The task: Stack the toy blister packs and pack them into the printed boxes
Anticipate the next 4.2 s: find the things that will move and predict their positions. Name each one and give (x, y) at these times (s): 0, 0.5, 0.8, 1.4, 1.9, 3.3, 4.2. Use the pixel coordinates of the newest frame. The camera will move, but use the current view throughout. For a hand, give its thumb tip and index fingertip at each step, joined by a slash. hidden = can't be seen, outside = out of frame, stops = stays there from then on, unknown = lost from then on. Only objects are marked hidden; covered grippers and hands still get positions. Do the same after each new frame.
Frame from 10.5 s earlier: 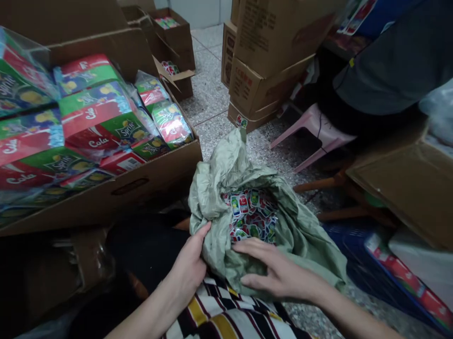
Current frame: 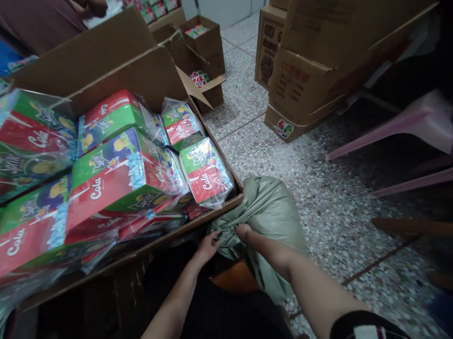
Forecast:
left hand: (218, 242)/(219, 234) (235, 255)/(233, 236) (233, 251)/(231, 238) (222, 268)/(223, 250) outside outside outside

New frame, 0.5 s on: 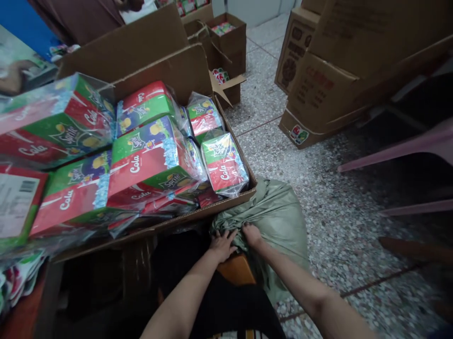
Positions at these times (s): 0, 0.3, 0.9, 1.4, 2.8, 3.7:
left hand: (236, 249)/(236, 232) (234, 245)/(234, 233) (224, 258)/(226, 243) outside/(193, 318) outside outside
right hand: (241, 233)/(241, 229) (243, 241)/(235, 221) unknown

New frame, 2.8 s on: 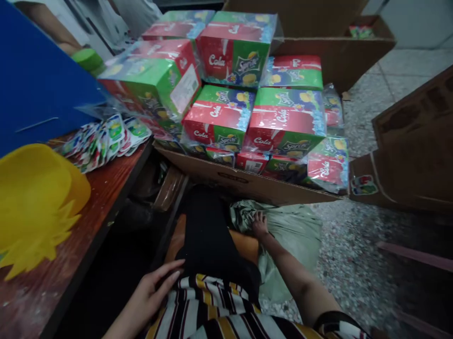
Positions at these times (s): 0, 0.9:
left hand: (182, 271)/(188, 261) (154, 288)/(166, 274)
right hand: (253, 231)/(254, 217) (265, 236)/(270, 216)

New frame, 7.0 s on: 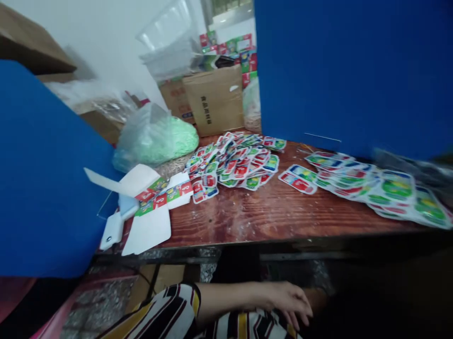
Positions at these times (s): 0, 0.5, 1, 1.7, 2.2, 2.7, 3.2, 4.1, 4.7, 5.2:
open printed box with white lid: (138, 186) (138, 186) (145, 181) (169, 177) stops
red and green blister pack: hidden hidden hidden (206, 174) (216, 175) (220, 200) (215, 216) (200, 214) (190, 221) (190, 221)
red and green blister pack: hidden hidden hidden hidden hidden hidden hidden (247, 188) (249, 197) (243, 220)
red and green blister pack: hidden hidden hidden hidden hidden hidden hidden (213, 179) (205, 196) (205, 196)
left hand: (316, 325)/(308, 316) (177, 193)/(180, 191) (158, 188)/(156, 187) (174, 190)/(170, 191) (173, 195)/(168, 185) (228, 220)/(224, 207) (214, 223)/(213, 218) (222, 215)/(227, 206) (231, 216)/(234, 201) (237, 225)/(242, 211)

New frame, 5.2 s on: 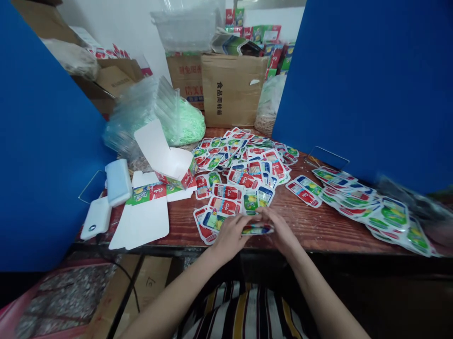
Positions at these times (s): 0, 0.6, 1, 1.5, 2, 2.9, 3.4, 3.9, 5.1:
red and green blister pack: (208, 224) (208, 224) (208, 224) (208, 224) (208, 224) (208, 224) (214, 226) (201, 221) (198, 219)
red and green blister pack: (256, 227) (238, 232) (230, 242) (195, 253) (178, 247) (197, 236) (208, 229) (201, 223) (199, 222)
red and green blister pack: (226, 200) (226, 200) (226, 200) (219, 201) (221, 201) (221, 200) (218, 203) (210, 205) (210, 216)
left hand: (250, 232)/(256, 218) (244, 235)/(232, 212) (226, 237)/(222, 230) (192, 248)/(189, 243) (174, 239)/(172, 233) (194, 227)/(196, 225) (207, 223)/(194, 211) (195, 215)/(187, 209) (212, 215)/(212, 210)
right hand: (264, 213)/(259, 212) (240, 225)/(241, 205) (234, 209)/(234, 199) (217, 213)/(218, 197) (215, 215)/(217, 197) (232, 189)/(234, 185) (225, 196)/(227, 195) (226, 212)/(222, 212) (223, 223)/(218, 221)

